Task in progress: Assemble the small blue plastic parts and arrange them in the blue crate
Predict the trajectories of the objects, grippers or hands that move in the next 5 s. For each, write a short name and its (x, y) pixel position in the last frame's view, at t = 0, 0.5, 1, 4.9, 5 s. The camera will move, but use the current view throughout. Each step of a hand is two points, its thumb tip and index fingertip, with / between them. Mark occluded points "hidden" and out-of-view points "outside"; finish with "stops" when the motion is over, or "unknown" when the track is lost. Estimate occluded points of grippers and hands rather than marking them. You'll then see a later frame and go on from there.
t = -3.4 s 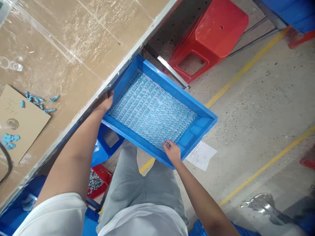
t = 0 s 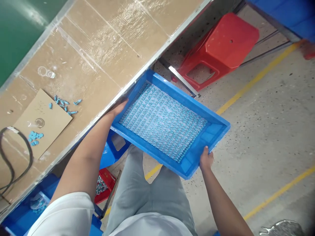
blue crate with rows of small blue parts: (167, 125) (169, 128) (180, 137) outside outside
left hand: (127, 99)/(125, 100) (127, 101)/(127, 100) (133, 108)/(133, 108) outside outside

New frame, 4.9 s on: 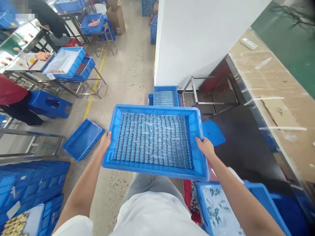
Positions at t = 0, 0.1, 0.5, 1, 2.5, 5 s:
blue crate with rows of small blue parts: (156, 140) (160, 133) (162, 110) (166, 101) (171, 100) (169, 102)
left hand: (111, 132)/(112, 136) (116, 125)/(117, 129) (129, 103)/(129, 107) (141, 97)/(141, 100) (151, 97)/(150, 100) unknown
right hand: (197, 138)/(199, 141) (196, 129)/(198, 132) (191, 105)/(193, 107) (188, 97)/(191, 97) (190, 97)/(192, 98) unknown

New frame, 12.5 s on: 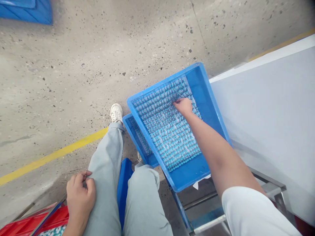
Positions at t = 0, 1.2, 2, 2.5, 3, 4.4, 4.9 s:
right hand: (174, 104)/(176, 103) (176, 104)/(176, 104) (179, 98)/(180, 99) (178, 97)/(178, 100) (179, 97)/(178, 100) (176, 93)/(179, 93) (180, 92)/(182, 91)

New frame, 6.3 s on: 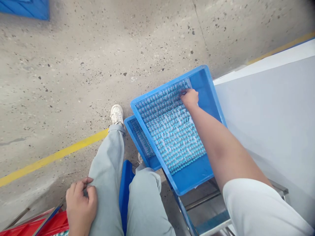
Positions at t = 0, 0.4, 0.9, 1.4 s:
right hand: (182, 96)/(182, 93) (183, 96)/(183, 92) (194, 101)/(194, 97) (184, 117)/(182, 115)

